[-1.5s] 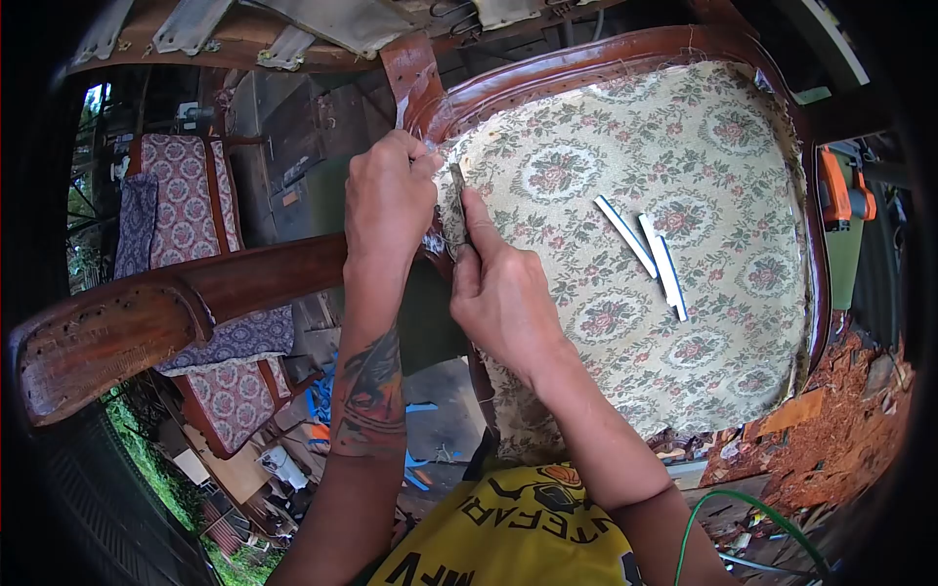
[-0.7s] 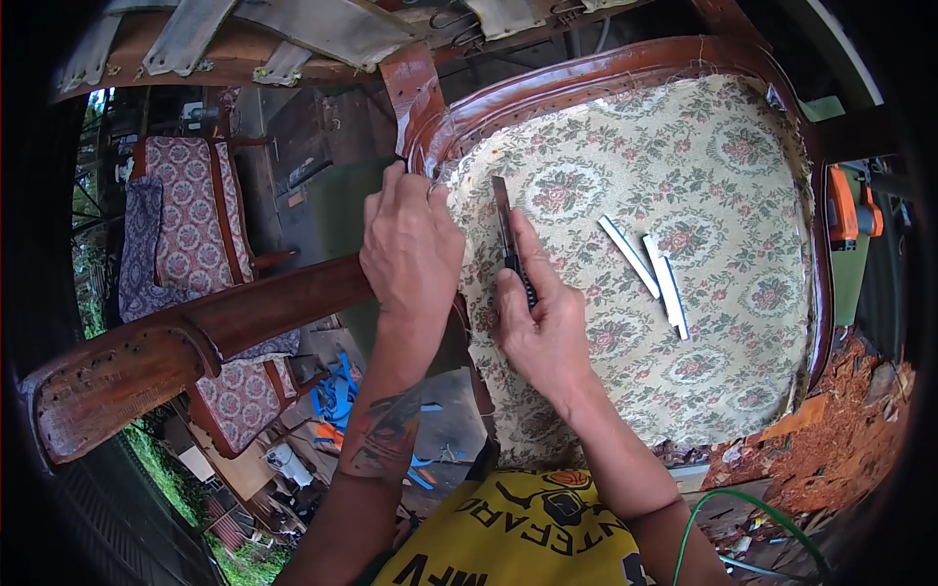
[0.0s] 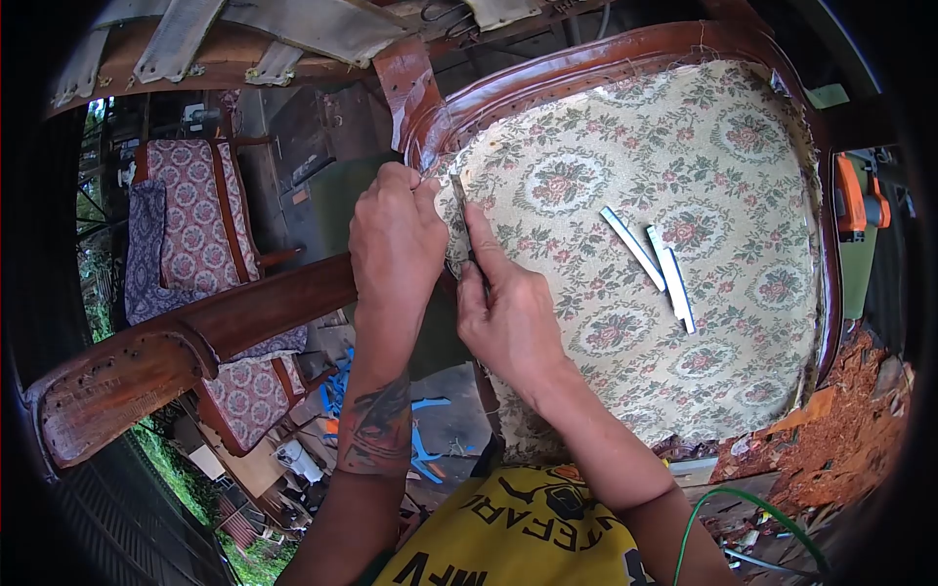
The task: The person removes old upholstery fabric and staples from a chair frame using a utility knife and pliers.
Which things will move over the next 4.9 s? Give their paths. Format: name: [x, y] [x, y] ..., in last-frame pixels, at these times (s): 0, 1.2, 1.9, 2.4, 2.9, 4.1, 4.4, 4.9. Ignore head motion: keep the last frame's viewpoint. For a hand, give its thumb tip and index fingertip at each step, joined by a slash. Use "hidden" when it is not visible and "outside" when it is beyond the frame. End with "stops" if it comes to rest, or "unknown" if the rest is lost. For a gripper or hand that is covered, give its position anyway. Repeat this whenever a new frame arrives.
utility knife: [467, 237] [522, 144] [487, 132] [482, 127] [475, 130] [553, 125] [527, 127] [562, 152]
left hand: [427, 182]/[411, 186] [439, 151]/[416, 168] [439, 159]/[416, 172] [437, 157]/[421, 172] [436, 161]/[418, 174] [459, 138]/[441, 136] [445, 140]/[431, 142] [468, 161]/[477, 144]
right hand: [470, 278]/[480, 207] [561, 138]/[515, 129] [535, 123]/[487, 123] [527, 116]/[480, 121] [531, 112]/[471, 117] [578, 127]/[549, 113] [553, 128]/[519, 118] [597, 141]/[551, 140]

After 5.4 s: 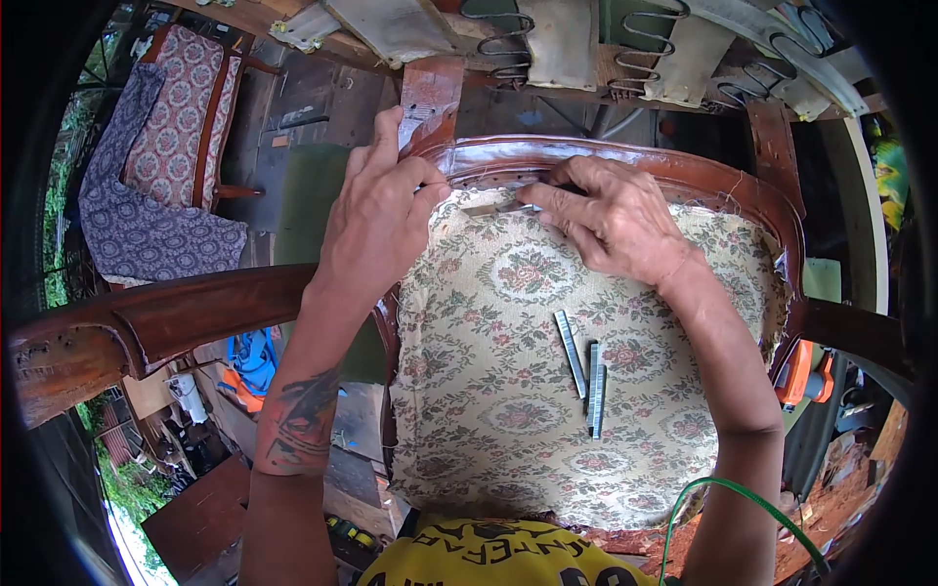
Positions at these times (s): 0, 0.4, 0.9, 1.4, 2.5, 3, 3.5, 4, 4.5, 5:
utility knife: [525, 207] [512, 193] [509, 193] [524, 190] [549, 191] [546, 196] [562, 193] [569, 191] [573, 193] [600, 199]
left hand: [444, 188]/[430, 178] [442, 193]/[430, 182] [447, 185]/[432, 177] [447, 182]/[432, 177] [465, 183]/[459, 170] stops
right hand: [552, 215]/[527, 195] [544, 205]/[515, 185] [552, 203]/[511, 181] [559, 200]/[516, 175] [589, 202]/[545, 171] [581, 211]/[547, 180] [593, 212]/[557, 177] [595, 210]/[561, 177] [596, 213]/[565, 179] [615, 216]/[591, 183]

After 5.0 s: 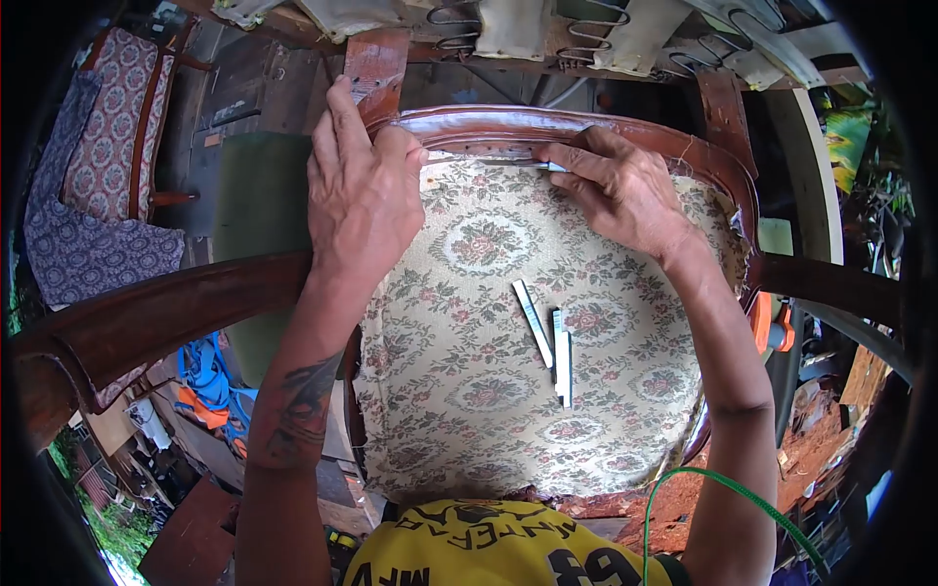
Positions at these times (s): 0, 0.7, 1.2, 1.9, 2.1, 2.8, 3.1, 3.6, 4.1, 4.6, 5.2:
utility knife: [553, 166] [633, 268] [639, 273] [648, 295] [648, 295] [648, 295] hidden hidden hidden hidden hidden
left hand: [413, 151]/[398, 144] [470, 165]/[465, 137] [460, 165]/[468, 146] [486, 458]/[487, 458] [424, 521]/[421, 518] [380, 513]/[384, 515] [290, 444]/[295, 445] [199, 361]/[204, 363] [168, 265]/[172, 271] [174, 155]/[176, 165] [166, 75]/[170, 80]
right hand: [568, 182]/[543, 151] [640, 299]/[654, 263] [638, 300]/[657, 267] [601, 504]/[620, 492] [548, 501]/[551, 489] [276, 494]/[272, 486] [200, 401]/[197, 390] [245, 322]/[256, 309] [213, 137]/[226, 134] [138, 39]/[142, 37] outside

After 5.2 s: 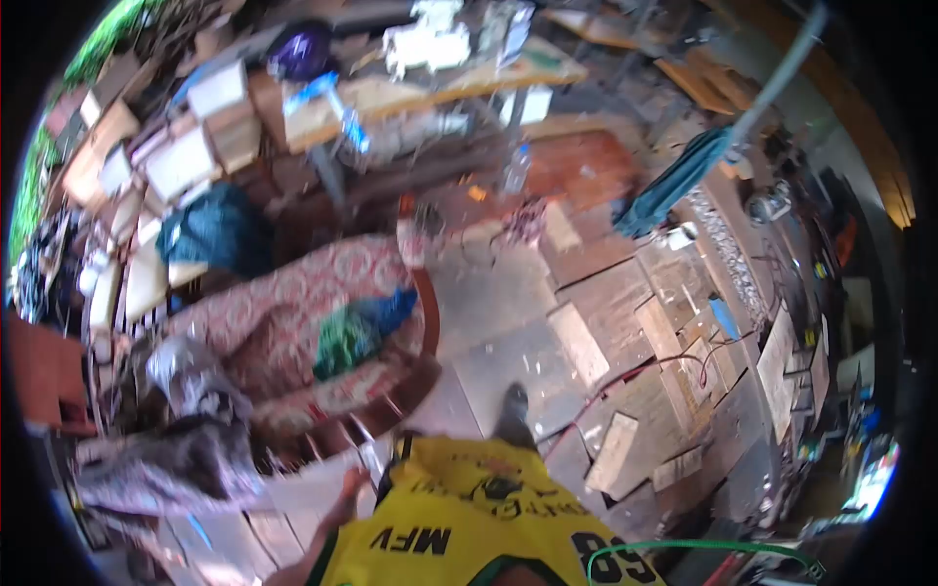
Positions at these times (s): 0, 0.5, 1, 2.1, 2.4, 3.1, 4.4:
left hand: [373, 466]/[370, 470] [485, 336]/[478, 336] [429, 269]/[395, 259] [421, 273]/[394, 261] [418, 269]/[392, 256] [413, 271]/[387, 258] [514, 414]/[519, 404]
right hand: [564, 484]/[566, 485] [600, 310]/[605, 319] [490, 270]/[494, 272] [427, 219]/[436, 208] [437, 213]/[437, 213] [432, 216]/[435, 216] [563, 399]/[562, 385]

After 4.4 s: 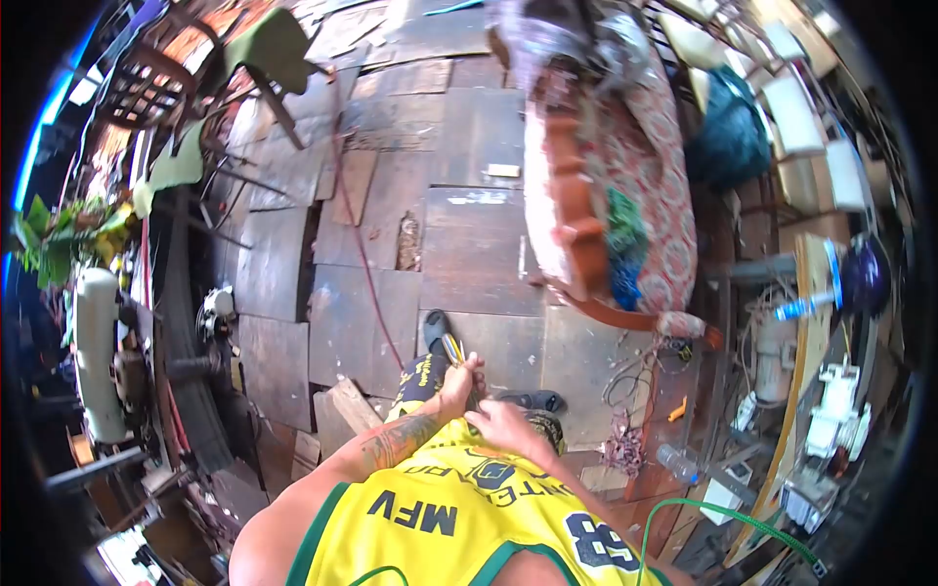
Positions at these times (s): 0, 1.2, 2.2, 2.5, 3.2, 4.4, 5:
green-handled needle-nose pliers: hidden [390, 5] outside outside outside [197, 66] [194, 72]
yellow-handled screwdriver: [454, 352] [356, 20] outside outside [213, 32] [199, 47] [199, 47]
left hand: [475, 354]/[482, 363] [372, 22]/[376, 25] outside outside [222, 36]/[215, 40] [202, 63]/[197, 67] [201, 72]/[197, 76]
right hand: [469, 411]/[482, 417] [385, 11]/[378, 17] outside outside outside [201, 61]/[204, 59] [198, 66]/[198, 66]

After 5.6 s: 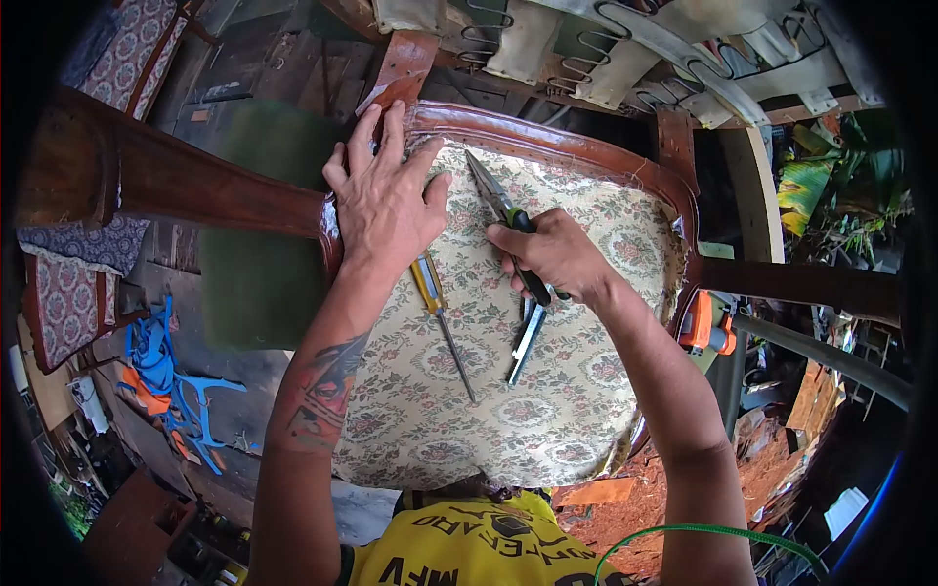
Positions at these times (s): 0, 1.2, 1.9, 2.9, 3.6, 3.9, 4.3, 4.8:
utility knife: [584, 278] [584, 278] [584, 278] [580, 264] [568, 199] [552, 192] [548, 205] [537, 180]
green-handled needle-nose pliers: [513, 220] [589, 389] [539, 401] [493, 387] stops
yellow-handled screwdriver: [441, 318] [441, 318] [418, 311] [483, 322] [515, 330] stops
left hand: [441, 180]/[435, 144] [459, 234]/[462, 194] [417, 329]/[402, 308] [487, 354]/[489, 321] [454, 145]/[450, 135] [456, 141]/[458, 138] [473, 152]/[471, 149] [475, 139]/[473, 136]
right hand: [489, 236]/[511, 267] [585, 422]/[576, 442] [545, 450]/[559, 436] [601, 303]/[617, 266] [591, 214]/[589, 191] [561, 197]/[562, 173] [560, 207]/[558, 182] [548, 184]/[545, 162]

